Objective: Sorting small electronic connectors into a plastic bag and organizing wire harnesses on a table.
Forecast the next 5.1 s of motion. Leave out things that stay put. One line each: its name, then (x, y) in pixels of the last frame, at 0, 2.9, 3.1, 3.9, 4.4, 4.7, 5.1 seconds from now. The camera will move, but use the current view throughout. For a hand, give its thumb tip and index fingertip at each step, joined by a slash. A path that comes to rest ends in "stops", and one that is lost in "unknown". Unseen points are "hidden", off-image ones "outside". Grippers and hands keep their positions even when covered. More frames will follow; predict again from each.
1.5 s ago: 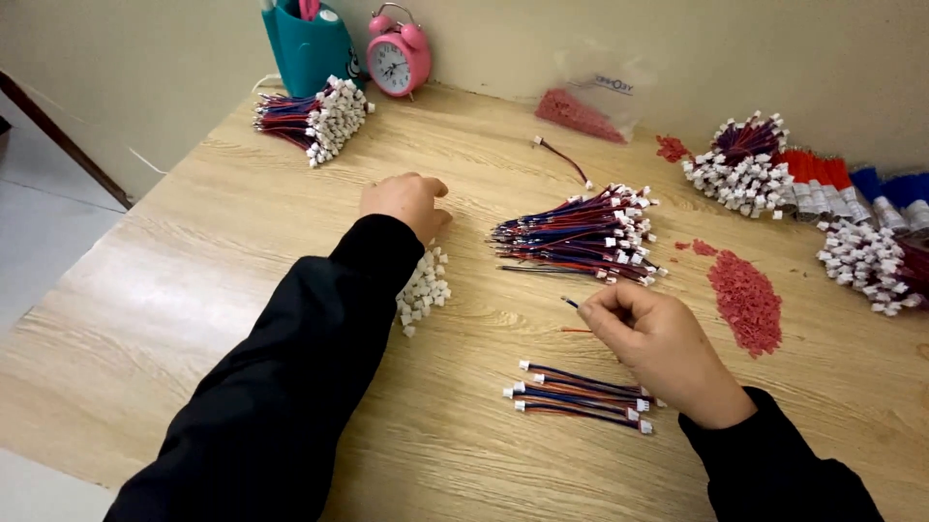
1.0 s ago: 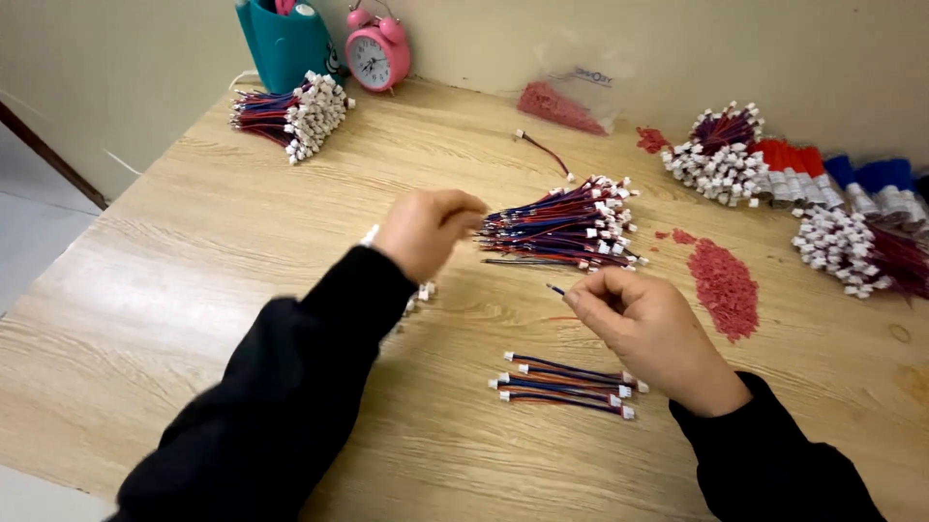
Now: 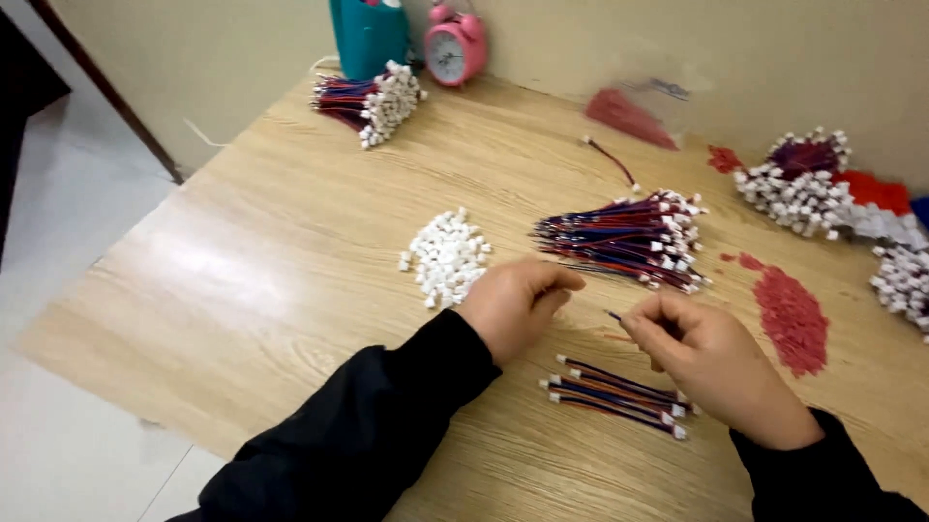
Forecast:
pink plastic bag of connectors: hidden (567, 183) (502, 195) (279, 237) (302, 239) (296, 239) (323, 256)
pile of white connectors: (447, 257) (447, 257) (447, 257) (422, 251) (427, 239) (424, 253) (407, 262)
left hand: (566, 292)/(579, 283) (318, 91)/(319, 57) outside (219, 112)/(249, 102) (261, 174)/(276, 168) (281, 194)/(319, 95) (330, 167)/(355, 116)
right hand: (627, 323)/(632, 341) outside/(768, 59) unknown

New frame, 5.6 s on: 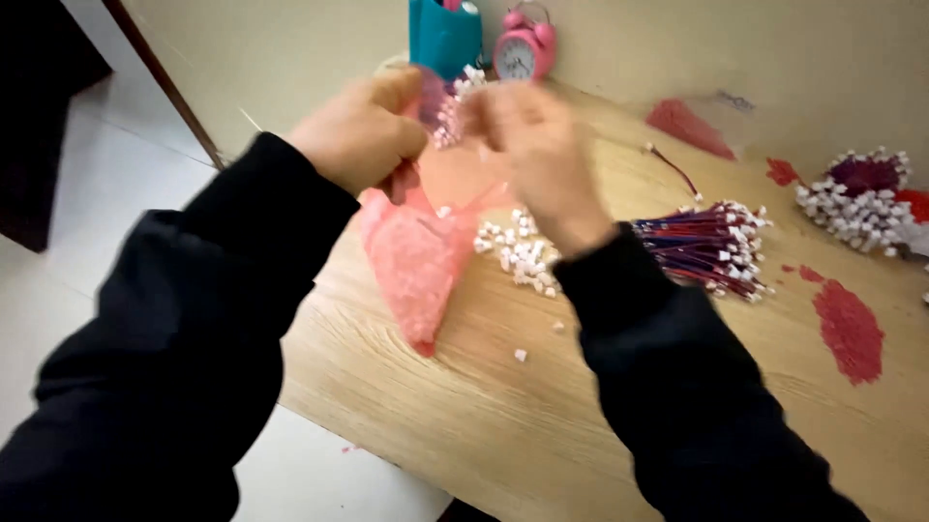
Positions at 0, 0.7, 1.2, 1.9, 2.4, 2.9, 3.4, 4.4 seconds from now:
pink plastic bag of connectors: (424, 239) (421, 226) (427, 223) (425, 232) (417, 235) (419, 227) (415, 219) (410, 231)
pile of white connectors: (520, 252) (518, 235) (517, 226) (514, 237) (514, 237) (514, 237) (486, 220) hidden
left hand: (404, 146)/(444, 113) (380, 156)/(433, 89) (390, 165)/(447, 96) (406, 163)/(441, 98) (379, 166)/(415, 100) (376, 175)/(428, 90) (364, 177)/(424, 89) (385, 166)/(414, 86)
right hand: (487, 111)/(469, 115) (454, 273)/(505, 213) (491, 230)/(498, 230) (508, 39)/(496, 68) (558, 173)/(542, 181) (482, 270)/(548, 221) (472, 204)/(510, 183) (550, 173)/(546, 187)

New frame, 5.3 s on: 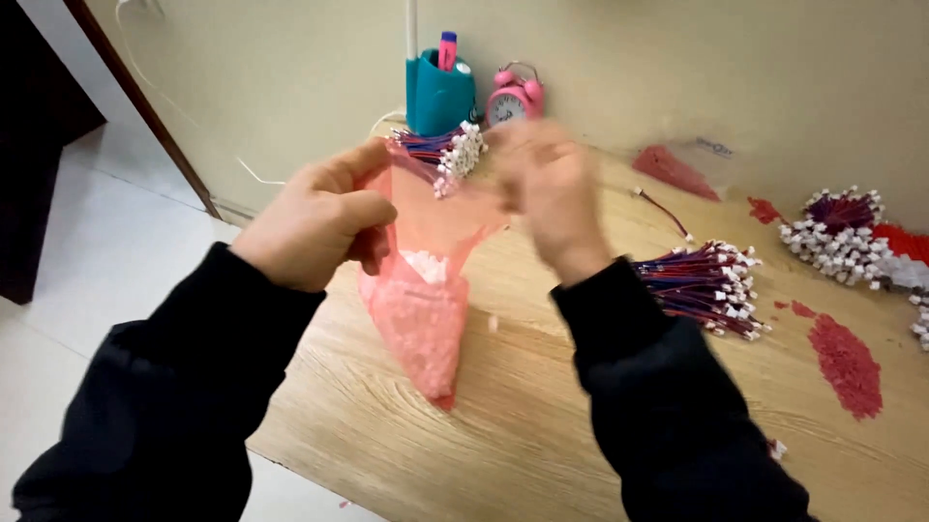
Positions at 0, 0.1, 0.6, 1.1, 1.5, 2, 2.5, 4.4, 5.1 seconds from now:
pink plastic bag of connectors: (421, 283) (419, 277) (428, 263) (432, 279) (431, 294) (428, 292) (420, 284) outside outside
left hand: (384, 217)/(408, 157) (374, 222)/(412, 159) (376, 227)/(402, 165) (384, 230)/(406, 159) (385, 242)/(435, 199) (387, 241)/(442, 175) (387, 244)/(422, 158) (832, 343)/(866, 265) outside
right hand: (499, 138)/(482, 144) (561, 138)/(537, 152) (492, 235)/(491, 234) (637, 279)/(646, 280) (631, 295)/(638, 295) (527, 322)/(530, 329) (529, 368)/(537, 361) outside outside

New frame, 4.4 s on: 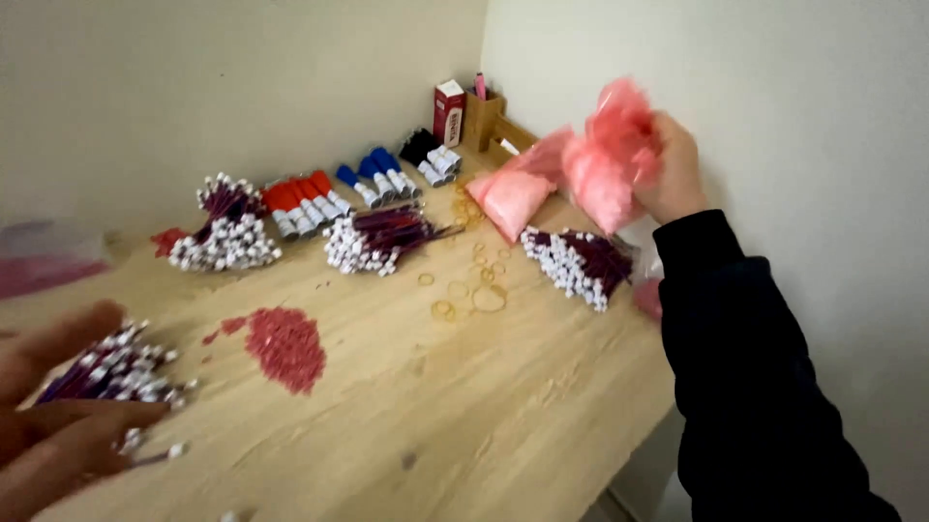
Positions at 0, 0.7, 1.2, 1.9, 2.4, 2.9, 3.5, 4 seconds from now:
pink plastic bag of connectors: (610, 157) (581, 191) (586, 194) (562, 188) (395, 318) hidden hidden hidden
pink plastic bag with printed label: (515, 191) (522, 181) (522, 149) (114, 98) outside outside outside outside
left hand: (123, 418)/(113, 307) (513, 189)/(493, 157) (501, 134)/(498, 135) outside/(9, 26) outside outside outside outside
right hand: (639, 151)/(623, 127) (594, 191)/(600, 175) (599, 197)/(602, 185) (609, 134)/(571, 156) (81, 493)/(51, 332) outside outside outside

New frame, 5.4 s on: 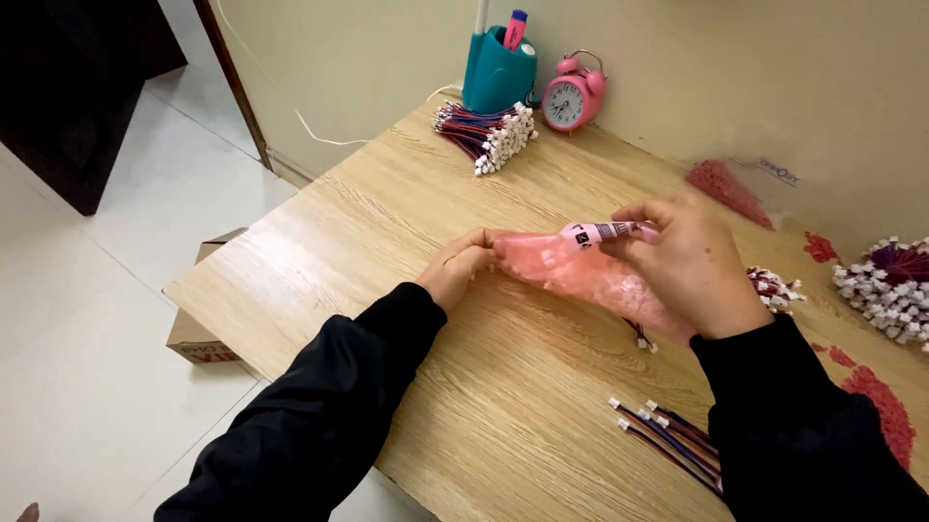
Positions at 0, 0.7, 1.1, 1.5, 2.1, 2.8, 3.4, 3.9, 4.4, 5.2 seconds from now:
pink plastic bag with printed label: (584, 273) (593, 264) (602, 268) (625, 276) (609, 276) (627, 274) (640, 285) (663, 243) (627, 194) (655, 138)
left hand: (495, 254)/(507, 254) (494, 237)/(515, 242) (480, 218)/(499, 215) (473, 215)/(494, 213) (459, 206)/(477, 200) (467, 209)/(483, 209) (510, 210)/(510, 194) (732, 189)/(651, 107) (773, 79)/(770, 97) (443, 221)/(454, 198)
right hand: (602, 248)/(606, 219) (620, 243)/(624, 217) (641, 245)/(646, 220) (659, 254)/(663, 233) (649, 263)/(653, 242) (671, 251)/(667, 232) (711, 286)/(726, 273) (749, 274)/(748, 275) (681, 272)/(758, 200) (751, 118)/(786, 107)

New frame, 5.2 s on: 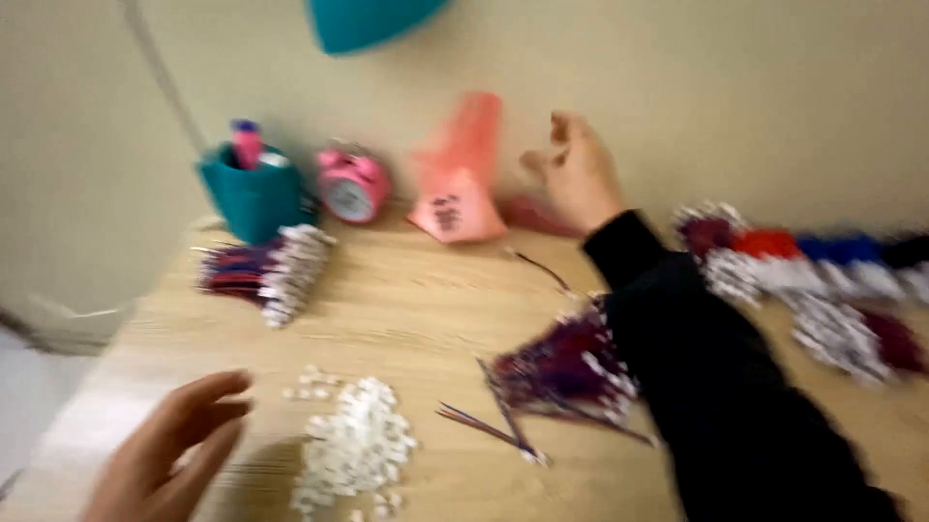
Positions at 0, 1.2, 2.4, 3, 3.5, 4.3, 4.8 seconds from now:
pinch of small red pieces: hidden hidden hidden hidden hidden (600, 478) outside
left hand: (239, 435)/(246, 389) outside outside/(539, 505) outside/(544, 517) outside outside outside
right hand: (525, 163)/(549, 142) (721, 374)/(730, 373) (763, 380)/(759, 376) outside (654, 509)/(643, 491) (644, 397)/(581, 442) (481, 438)/(423, 512)

